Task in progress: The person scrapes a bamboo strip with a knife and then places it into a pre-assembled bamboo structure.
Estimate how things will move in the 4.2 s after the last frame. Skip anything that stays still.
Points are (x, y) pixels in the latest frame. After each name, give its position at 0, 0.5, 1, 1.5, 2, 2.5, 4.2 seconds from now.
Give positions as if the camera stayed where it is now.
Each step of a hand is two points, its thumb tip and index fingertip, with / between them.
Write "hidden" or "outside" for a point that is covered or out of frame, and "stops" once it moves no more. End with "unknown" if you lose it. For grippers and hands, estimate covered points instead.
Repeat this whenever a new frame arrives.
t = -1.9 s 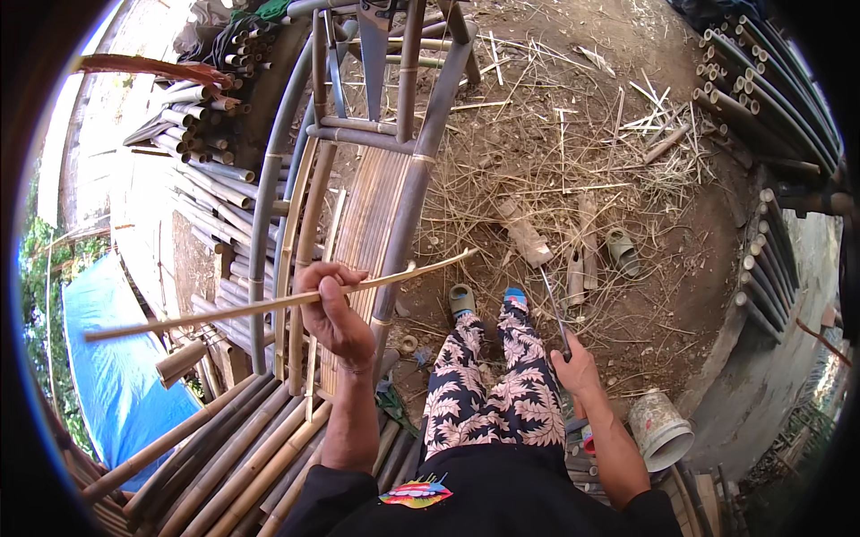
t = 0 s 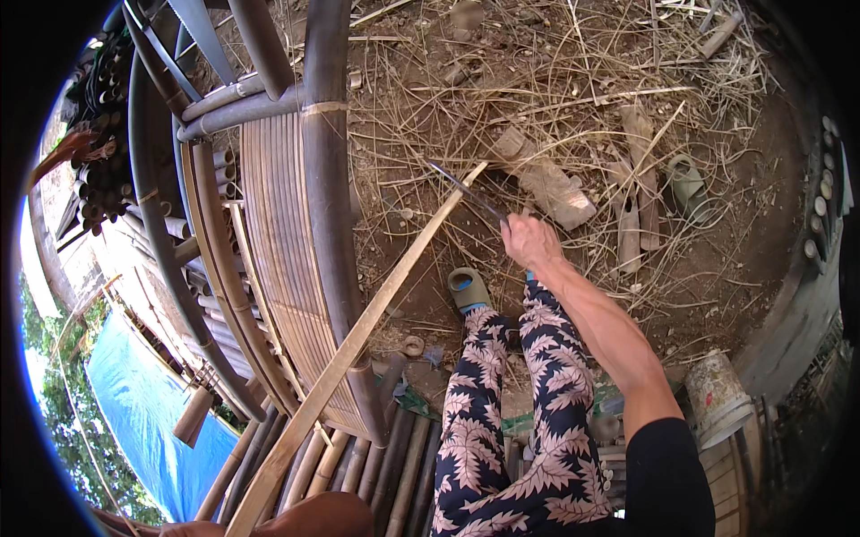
large knife with wooden handle: (477, 201) (491, 202) (726, 361) hidden hidden hidden hidden
narrow bamboo strip: (360, 336) (323, 359) (380, 501) hidden hidden hidden hidden
right hand: (506, 234)/(513, 239) (514, 238)/(515, 234) (611, 405)/(567, 394) unknown

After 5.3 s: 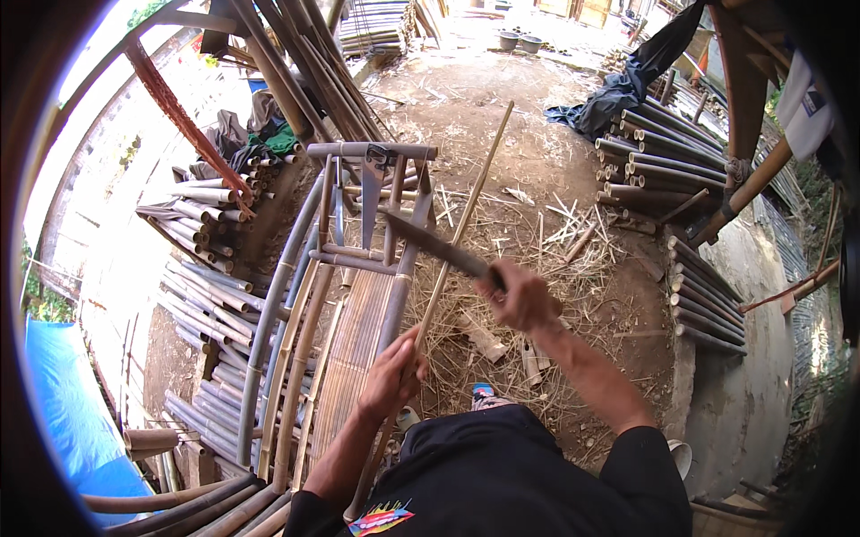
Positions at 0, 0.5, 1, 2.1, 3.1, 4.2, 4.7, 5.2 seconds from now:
large knife with wooden handle: (460, 259) (498, 229) (570, 172) (525, 200) (492, 255) (511, 224) (504, 230) (441, 317)
narrow bamboo strip: (434, 302) (464, 320) (478, 333) (473, 323) (396, 316) (464, 317) (467, 314) (445, 291)
left hand: (403, 345)/(424, 339) (423, 379)/(444, 364) (393, 445)/(418, 434) (433, 400)/(438, 381) (443, 313)/(447, 311) (425, 390)/(434, 390) (426, 390)/(438, 401) (428, 337)/(441, 337)
right hand: (480, 285)/(497, 279) (520, 244)/(536, 247) (592, 189)/(597, 213) (540, 224)/(552, 230) (468, 256)/(465, 268) (517, 254)/(531, 263) (514, 264)/(529, 269) (460, 337)/(480, 327)

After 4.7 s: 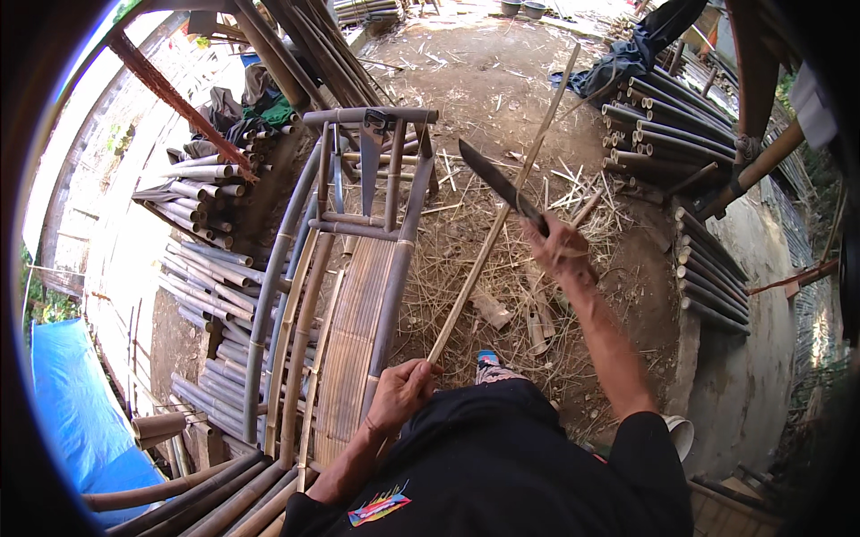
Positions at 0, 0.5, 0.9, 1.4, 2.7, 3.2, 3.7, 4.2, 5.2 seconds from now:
large knife with wooden handle: (509, 193) (442, 285) (531, 182) (446, 277) (502, 195) (546, 172) (664, 138) (451, 257) (599, 140)
narrow bamboo strip: (470, 282) (447, 257) (470, 284) (455, 262) (474, 272) (463, 288) (429, 331) (466, 240) (478, 310)
left hand: (428, 362)/(440, 374) (429, 306)/(443, 306) (428, 360)/(438, 355) (437, 322)/(439, 315) (454, 322)/(455, 306) (400, 380)/(403, 374) (366, 417)/(366, 419) (450, 281)/(460, 273) (386, 423)/(395, 410)
right hand: (520, 229)/(536, 235) (462, 306)/(484, 296) (538, 212)/(549, 228) (464, 296)/(494, 293) (512, 233)/(534, 236) (557, 190)/(580, 200) (652, 150)/(664, 177) (477, 273)/(498, 272) (613, 167)/(618, 188)

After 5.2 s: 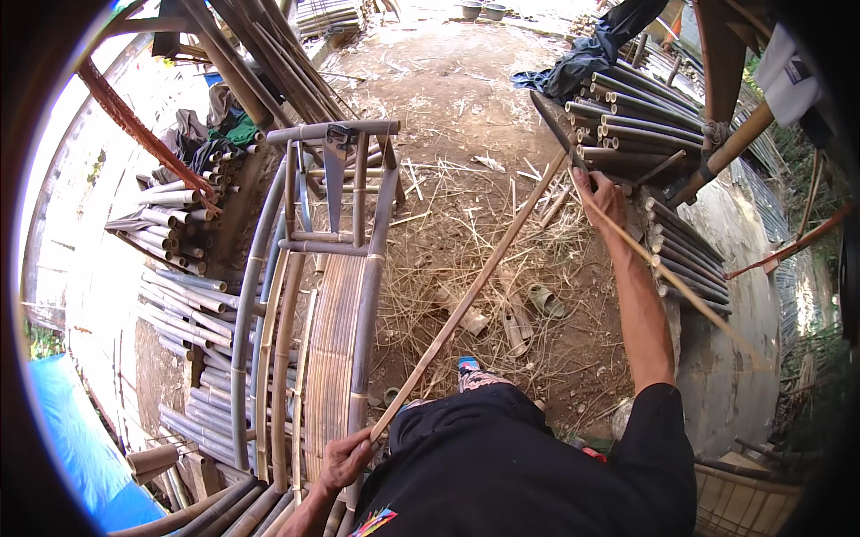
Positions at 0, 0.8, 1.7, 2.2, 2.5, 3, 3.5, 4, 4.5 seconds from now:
large knife with wooden handle: (564, 141) (449, 232) (582, 158) (468, 234) (521, 198) (560, 164) (511, 162) (385, 133) (303, 186)
narrow bamboo strip: (451, 322) (438, 296) (421, 319) (464, 273) (492, 286) (492, 310) (392, 285) (325, 252) (290, 229)
left hand: (370, 441)/(378, 428) (409, 336)/(425, 318) (352, 441)/(370, 428) (444, 321)/(449, 313) (460, 354)/(463, 346) (406, 458)/(411, 445) (328, 399)/(330, 393) (293, 330)/(307, 330) (285, 252)/(288, 253)
right hand: (579, 169)/(586, 188) (468, 261)/(487, 263) (588, 186)/(593, 207) (482, 268)/(503, 269) (533, 227)/(542, 236) (568, 186)/(575, 205) (502, 165)/(506, 169) (371, 145)/(375, 158) (311, 198)/(341, 201)

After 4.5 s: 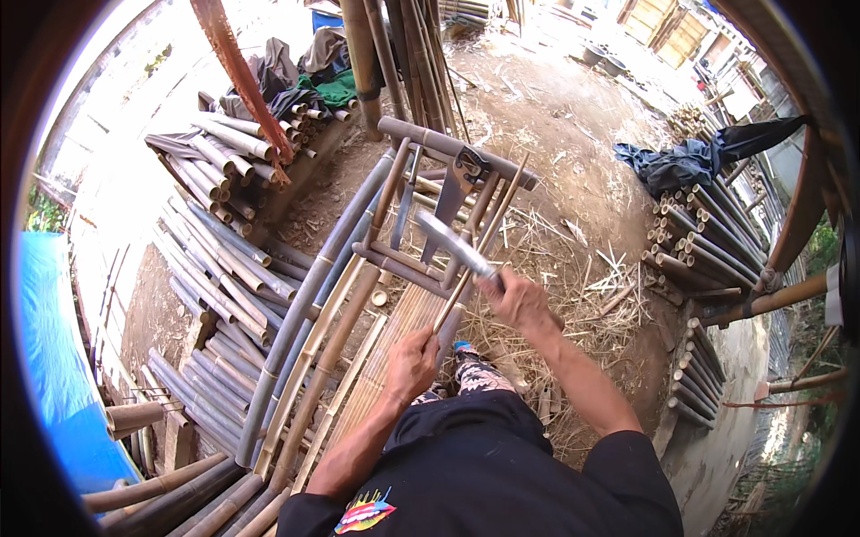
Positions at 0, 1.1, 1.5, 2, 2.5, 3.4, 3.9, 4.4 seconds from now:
large knife with wooden handle: (468, 256) (492, 223) (414, 272) (415, 260) (437, 268) (414, 305) (418, 301) (405, 285)
narrow bamboo strip: (445, 310) (410, 351) (368, 384) (364, 384) (369, 368) (370, 368) (368, 371) (361, 373)
left hand: (435, 339)/(434, 337) (399, 361)/(399, 380) (353, 396)/(357, 410) (349, 392)/(355, 409) (358, 375)/(363, 388) (361, 376)/(359, 394) (374, 376)/(360, 375) (352, 381)/(338, 377)
right hand: (483, 285)/(504, 292) (495, 232)/(481, 238) (415, 284)/(411, 289) (419, 271)/(420, 276) (448, 256)/(441, 241) (429, 324)/(421, 307) (434, 316)/(424, 300) (423, 294)/(414, 287)

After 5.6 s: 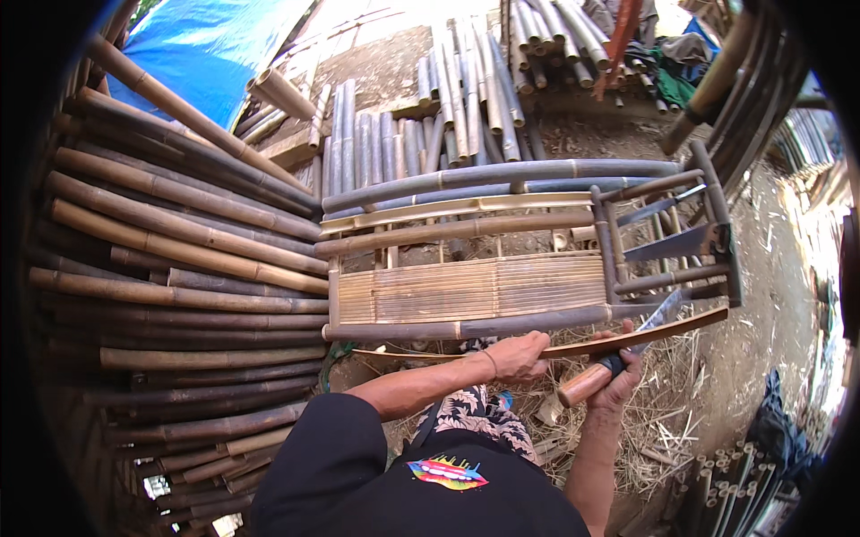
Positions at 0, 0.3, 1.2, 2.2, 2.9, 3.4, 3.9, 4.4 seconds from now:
large knife with wooden handle: (638, 338) (681, 377) (687, 496) (671, 471) (685, 408) (637, 422) (617, 433) (601, 422)
wide bamboo slat: (551, 352) (638, 366) (617, 400) (656, 378) (662, 373) (671, 380) (639, 390) (634, 372)
left hand: (543, 364)/(542, 348) (663, 450)/(675, 421) (654, 489)/(674, 483) (737, 428)/(733, 407) (756, 406)/(750, 396) (726, 439)/(732, 422) (683, 432)/(680, 428) (696, 396)/(690, 394)
right hand: (623, 350)/(626, 321) (613, 411)/(623, 388) outside/(656, 517) (654, 492)/(648, 483) (666, 425)/(675, 422) (621, 430)/(613, 444) (603, 444)/(604, 446) (603, 417)/(602, 422)

